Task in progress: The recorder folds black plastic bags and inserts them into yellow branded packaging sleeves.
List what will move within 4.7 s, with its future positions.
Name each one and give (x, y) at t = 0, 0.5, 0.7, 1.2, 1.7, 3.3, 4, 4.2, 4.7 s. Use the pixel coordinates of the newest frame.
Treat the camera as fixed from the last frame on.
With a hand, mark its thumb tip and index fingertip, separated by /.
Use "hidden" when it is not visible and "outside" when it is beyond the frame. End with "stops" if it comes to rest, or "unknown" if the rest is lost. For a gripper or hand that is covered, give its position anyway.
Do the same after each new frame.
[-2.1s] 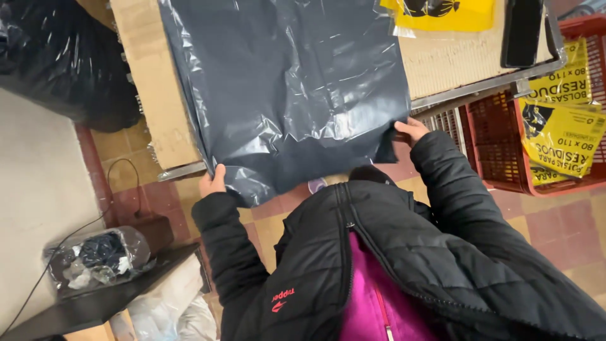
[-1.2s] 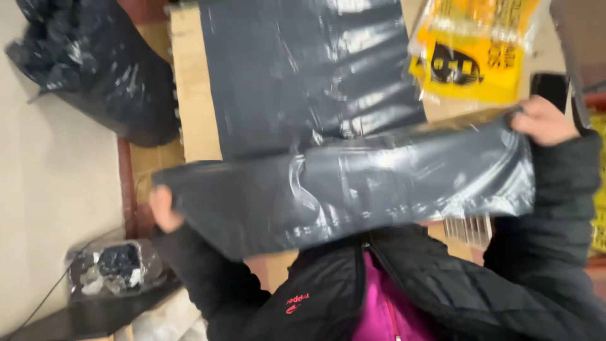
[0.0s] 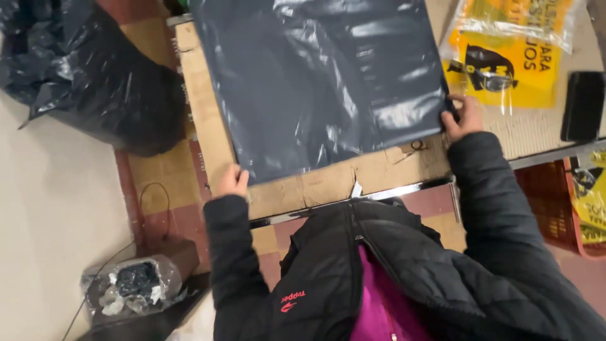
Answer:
black plastic bag: (322, 71) (317, 105) (317, 88) (323, 83) (317, 80) (339, 83) (354, 91) (355, 93) (372, 117)
left hand: (248, 171)/(242, 173) (241, 158)/(230, 159) (234, 141)/(224, 140) (307, 65)/(294, 33) (296, 38)/(289, 24) (220, 84)/(213, 75) (338, 118)/(325, 84) (293, 161)/(281, 121) (339, 132)/(336, 129)
right hand: (445, 116)/(454, 98) (416, 89)/(435, 65) (424, 66)/(440, 41) outside outside (435, 19)/(433, 11) (341, 98)/(347, 68) (398, 86)/(414, 57) (358, 173)/(352, 165)

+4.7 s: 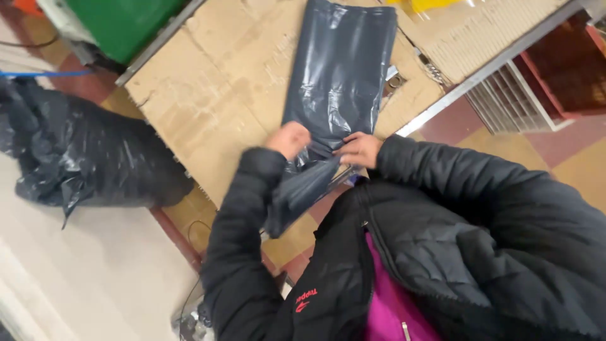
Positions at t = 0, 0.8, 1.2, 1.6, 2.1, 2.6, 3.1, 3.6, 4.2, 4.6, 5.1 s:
black plastic bag: (333, 109) (335, 73) (340, 103) (348, 129) (343, 129) (366, 18) (432, 29) (362, 127) (350, 115) (324, 104) (310, 132)
yellow printed packaging sleeve: (426, 4) (426, 4) (426, 4) outside (380, 16) (298, 67) (247, 83) (243, 76) (245, 69) (227, 63) (234, 57)
left hand: (309, 138)/(306, 135) (290, 70)/(275, 70) (314, 79)/(305, 72) (363, 53)/(370, 17) (307, 62)/(311, 57) (280, 144)/(281, 133) (284, 126)/(279, 121) (286, 103)/(275, 98) (268, 108)/(260, 89) (259, 126)/(249, 116) (259, 132)/(254, 137)
right hand: (344, 167)/(336, 162) (374, 116)/(379, 115) (358, 73)/(362, 24) (362, 118)/(358, 113) (376, 111)/(374, 107) (355, 52)/(353, 40) (466, 51)/(465, 33) (400, 120)/(394, 117) (387, 106)/(380, 103) (355, 131)/(351, 137) (309, 54)/(313, 50)

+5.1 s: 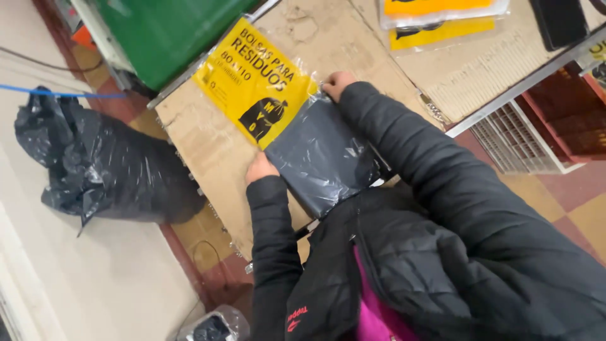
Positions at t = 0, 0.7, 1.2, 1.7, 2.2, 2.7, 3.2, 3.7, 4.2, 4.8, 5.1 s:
black plastic bag: (320, 156) (340, 189) (464, 232) outside hidden hidden hidden hidden hidden hidden hidden
yellow printed packaging sleeve: (256, 83) (302, 146) (362, 207) outside outside stops
left hand: (272, 153)/(267, 156) (313, 222)/(305, 223) (438, 257)/(426, 250) (422, 194)/(414, 192) (381, 221)/(379, 223) (344, 279)/(339, 281) (188, 335)/(196, 335) (126, 291)/(139, 291) (113, 160)/(106, 157) (134, 80)/(109, 58) (131, 80)/(106, 54)
right hand: (324, 85)/(329, 82) (388, 175)/(389, 170) (484, 227)/(479, 207) outside (561, 152)/(570, 147) (362, 207)/(358, 195) (256, 165)/(256, 152) (246, 152)/(255, 152) (229, 153)/(237, 157) (282, 164)/(288, 175) (292, 164)/(299, 174)

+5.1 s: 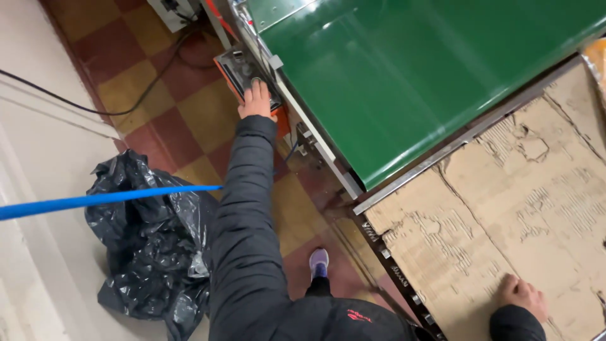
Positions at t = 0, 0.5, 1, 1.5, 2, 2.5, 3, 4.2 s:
stack of yellow packaging sleeves: (597, 66) (597, 66) (597, 66) (597, 66) (597, 66) (597, 66) (597, 66) (546, 113)
left hand: (274, 120)/(262, 81) (275, 114)/(264, 77) (384, 255)/(385, 236) outside/(459, 322) (493, 318)/(489, 300) (512, 302)/(494, 294) (504, 295)/(490, 291) (464, 283)/(455, 288)
right hand: (515, 275)/(513, 285) (515, 276)/(514, 286) (504, 283)/(503, 292) outside outside outside outside outside

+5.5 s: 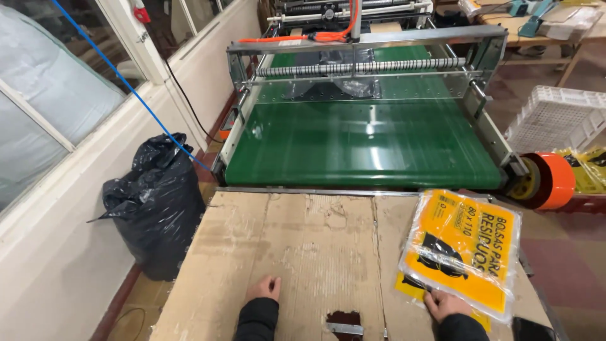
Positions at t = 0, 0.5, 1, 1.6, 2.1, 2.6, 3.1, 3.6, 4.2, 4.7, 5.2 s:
stack of yellow packaging sleeves: (462, 248) (468, 239) (461, 243) (467, 249) (472, 239) (471, 245) (470, 243) stops
left hand: (280, 276)/(273, 282) (282, 272)/(277, 277) (279, 274)/(272, 282) (286, 272)/(285, 283) (380, 314)/(376, 317) (344, 249)/(338, 254) (344, 251)/(336, 254) (340, 249)/(332, 256) (332, 243)/(331, 252) (332, 244)/(331, 257) (329, 212)/(331, 225)
right hand: (424, 292)/(431, 299) (429, 290)/(436, 296) (427, 290)/(435, 296) (414, 288)/(420, 285) (399, 273)/(401, 258) (401, 271)/(404, 262) (401, 270)/(403, 262) (401, 270)/(403, 261) (401, 270)/(403, 263) (399, 269)/(400, 262) (399, 266)/(400, 259)

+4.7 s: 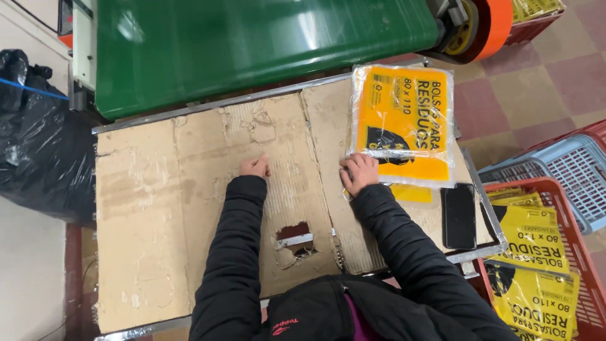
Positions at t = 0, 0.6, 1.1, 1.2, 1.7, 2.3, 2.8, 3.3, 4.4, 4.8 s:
black plastic bag: outside outside outside outside (230, 81) (241, 216) (252, 156) (254, 165) (235, 180) (248, 179)
left hand: (266, 155)/(268, 168) (255, 118)/(260, 134) (229, 97)/(245, 100) (216, 99)/(236, 93) (189, 163)/(196, 149) (56, 189)/(66, 183) (169, 224)/(142, 229) (174, 236)/(163, 239) (238, 239)/(227, 208) (219, 168)/(198, 150)
right hand: (341, 171)/(342, 164) (341, 168)/(342, 161) (339, 166)/(340, 159) (339, 167)/(340, 160) (340, 159)/(349, 141) (348, 265)/(344, 264) (355, 184)/(343, 177) (341, 202)/(340, 195) (300, 229)/(302, 204) (309, 131)/(326, 115)

